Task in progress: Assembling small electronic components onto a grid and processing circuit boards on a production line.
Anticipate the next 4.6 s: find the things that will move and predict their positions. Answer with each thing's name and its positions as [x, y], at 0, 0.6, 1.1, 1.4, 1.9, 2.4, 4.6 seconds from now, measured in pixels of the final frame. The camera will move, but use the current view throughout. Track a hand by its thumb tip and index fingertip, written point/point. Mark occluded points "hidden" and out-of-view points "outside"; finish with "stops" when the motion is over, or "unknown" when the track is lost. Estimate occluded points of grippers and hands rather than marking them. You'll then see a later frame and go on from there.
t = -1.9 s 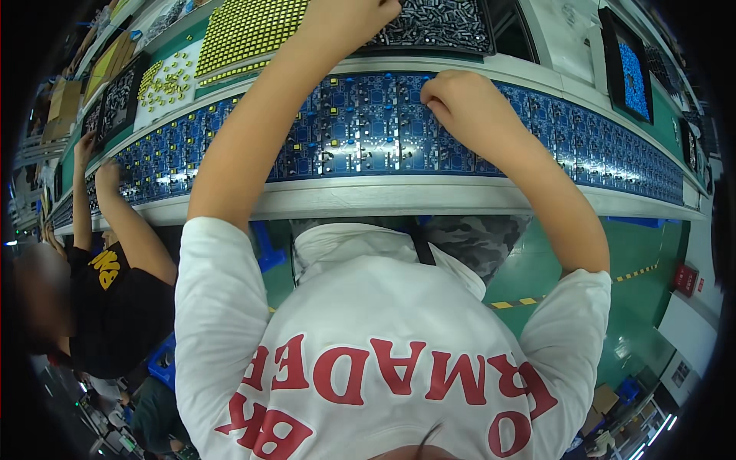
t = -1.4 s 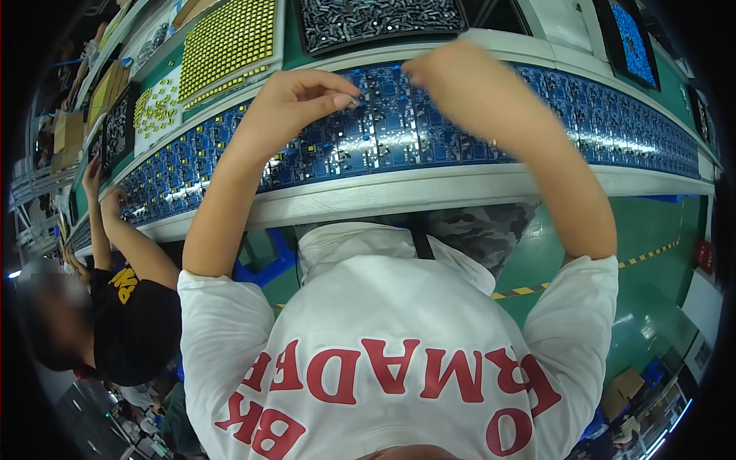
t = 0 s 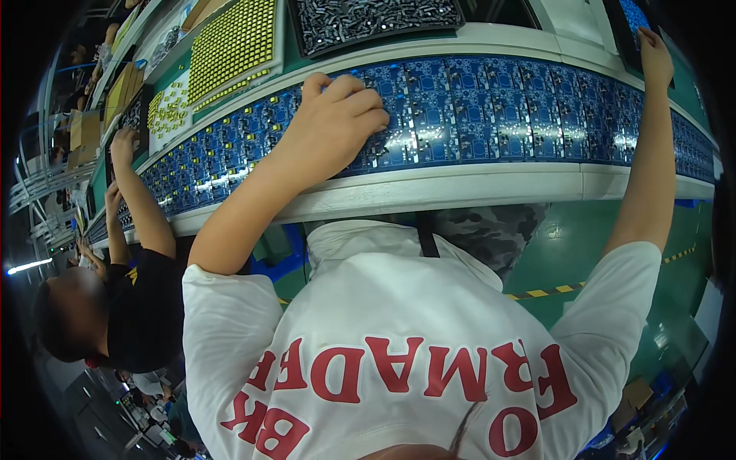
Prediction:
left hand: [367, 130]/[381, 122] [360, 10]/[357, 6] outside/[350, 0] [342, 84]/[347, 75] [343, 135]/[355, 127] [357, 140]/[368, 129] [374, 138]/[393, 131]

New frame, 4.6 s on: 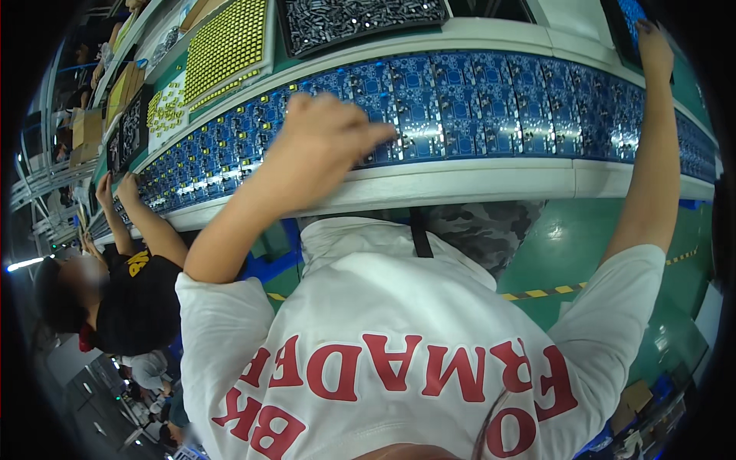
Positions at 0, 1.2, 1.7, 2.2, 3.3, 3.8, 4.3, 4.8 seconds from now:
small black cylindrical capacitor: hidden [365, 41] [380, 77] [376, 81] hidden hidden hidden hidden
small black cylindrical capacitor: hidden hidden hidden hidden hidden hidden [357, 53] [376, 95]
left hand: [352, 138]/[371, 131] [354, 48]/[359, 33] [368, 79]/[376, 71] [369, 84]/[376, 75] [387, 85]/[396, 79] [346, 8]/[344, 5] [346, 53]/[352, 43] [363, 96]/[374, 87]
right hand: [636, 23]/[641, 23] [426, 52]/[423, 50] [425, 54]/[420, 51] [463, 5]/outside [635, 29]/[636, 25] [432, 86]/[426, 80] [435, 83]/[428, 82] [444, 69]/[433, 51]

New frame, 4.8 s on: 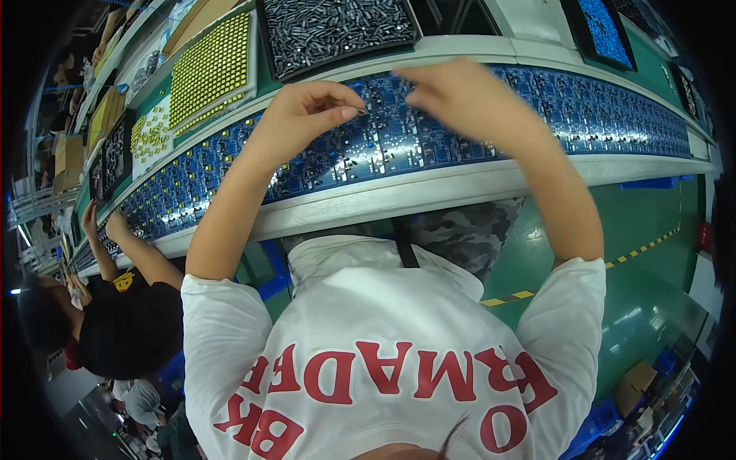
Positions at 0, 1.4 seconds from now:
left hand: [351, 112]/[361, 103] [370, 135]/[385, 130]
right hand: [426, 84]/[414, 68] [599, 12]/[603, 6]

